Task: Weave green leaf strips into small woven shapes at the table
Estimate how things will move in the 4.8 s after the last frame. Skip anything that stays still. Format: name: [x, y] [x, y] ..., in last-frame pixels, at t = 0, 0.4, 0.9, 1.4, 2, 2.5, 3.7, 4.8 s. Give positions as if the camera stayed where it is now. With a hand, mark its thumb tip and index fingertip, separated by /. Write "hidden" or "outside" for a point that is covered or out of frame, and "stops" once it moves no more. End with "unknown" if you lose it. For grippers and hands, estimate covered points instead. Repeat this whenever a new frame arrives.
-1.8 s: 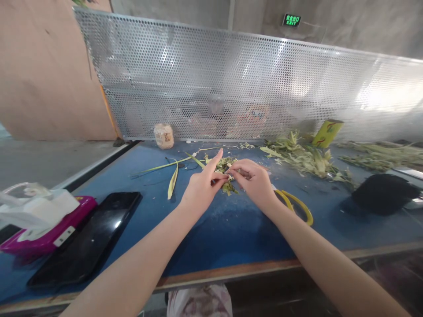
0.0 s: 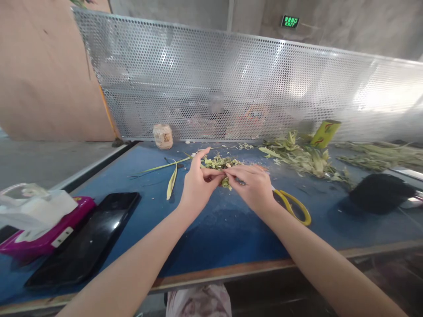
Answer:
left hand: [224, 175]/[210, 149] [221, 172]/[206, 151] [219, 173]/[206, 152] [219, 174]/[207, 153] [217, 174]/[213, 166] [215, 169]/[212, 164] [220, 186]/[218, 180] [221, 188]/[218, 174]
right hand: [231, 174]/[224, 173] [232, 173]/[226, 176] [227, 174]/[221, 168] [228, 176]/[224, 178] [228, 180]/[228, 187] [233, 168]/[236, 172] [229, 181]/[228, 187] [224, 182]/[223, 178]

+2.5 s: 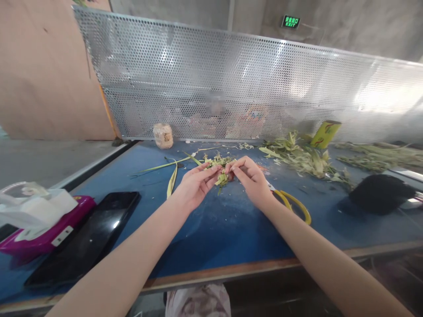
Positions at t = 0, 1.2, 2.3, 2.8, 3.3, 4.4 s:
small woven green leaf figure: [223, 178] [224, 187] stops
left hand: [216, 169]/[213, 163] [220, 185]/[218, 180] [221, 188]/[219, 174] [220, 190]/[220, 167] [216, 187]/[219, 168] [217, 186]/[214, 153]
right hand: [234, 168]/[236, 172] [230, 181]/[229, 187] [224, 181]/[223, 178] [225, 184]/[225, 185] [225, 184]/[225, 186] [228, 183]/[223, 186]

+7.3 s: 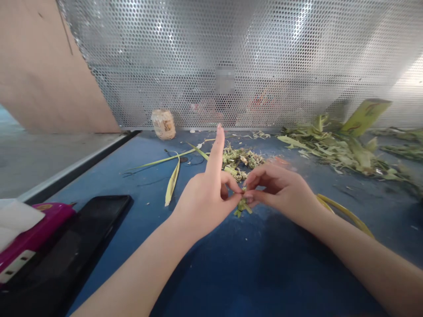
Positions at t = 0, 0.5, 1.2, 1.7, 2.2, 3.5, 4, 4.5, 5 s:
small woven green leaf figure: [242, 204] [243, 202] [244, 199] [241, 194] [240, 195] [250, 198] [249, 194] [248, 194] [252, 196]
left hand: [241, 196]/[220, 130] [243, 193]/[200, 141] [244, 193]/[214, 134] [246, 191]/[205, 141] [246, 187]/[219, 156] [248, 182]/[234, 166] [249, 175]/[226, 156] [249, 177]/[222, 154] [255, 177]/[223, 147]
right hand: [246, 196]/[250, 187] [247, 196]/[238, 193] [246, 189]/[242, 186] [249, 187]/[244, 180] [251, 183]/[246, 175] [263, 184]/[245, 181] [263, 177]/[254, 172] [264, 181]/[252, 175] [265, 181]/[256, 172]

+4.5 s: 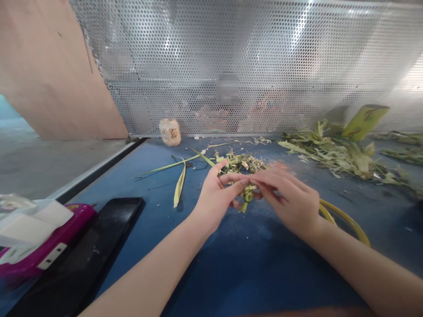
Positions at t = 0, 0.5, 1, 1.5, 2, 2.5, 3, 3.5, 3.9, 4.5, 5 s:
small woven green leaf figure: [248, 195] [251, 197] [250, 196] [247, 185] [242, 187] [247, 189] [243, 187] [247, 202] [253, 202] [251, 199] [250, 200]
left hand: [248, 180]/[225, 160] [254, 180]/[225, 154] [250, 178]/[224, 152] [238, 176]/[216, 159] [236, 182]/[222, 173] [244, 188]/[226, 180] [236, 178]/[218, 173] [240, 188]/[228, 178] [241, 183]/[227, 176] [241, 188]/[238, 183] [244, 191]/[241, 182]
right hand: [262, 184]/[251, 179] [263, 184]/[254, 176] [261, 185]/[253, 181] [258, 178]/[254, 175] [253, 185]/[248, 181] [256, 187]/[246, 185] [251, 188]/[243, 186] [246, 197]/[236, 198] [251, 188]/[245, 186] [252, 190]/[250, 175] [253, 188]/[252, 174]

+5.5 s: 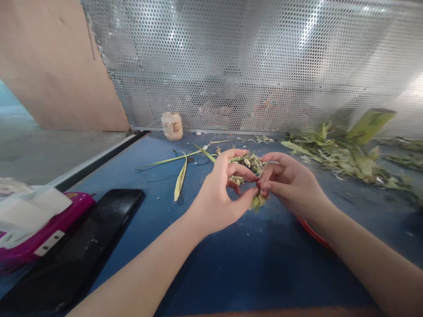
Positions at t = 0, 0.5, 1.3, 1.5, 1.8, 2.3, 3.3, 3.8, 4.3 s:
left hand: [258, 191]/[248, 155] [255, 187]/[225, 138] [250, 184]/[212, 137] [252, 184]/[212, 140] [253, 186]/[215, 137] [249, 185]/[247, 135] [254, 189]/[238, 154] [253, 184]/[234, 157] [254, 180]/[231, 155]

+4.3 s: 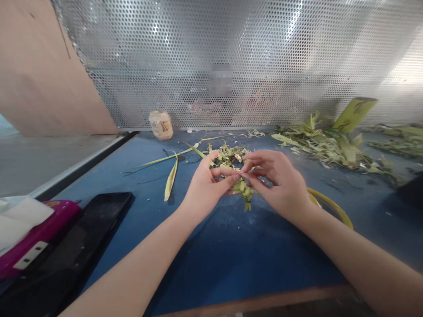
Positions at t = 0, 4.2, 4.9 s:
small woven green leaf figure: [245, 190] [227, 172] [228, 174]
left hand: [241, 174]/[219, 152] [220, 169]/[218, 150] [225, 170]/[214, 147]
right hand: [248, 175]/[247, 159] [238, 141]/[235, 126] [230, 170]/[223, 172]

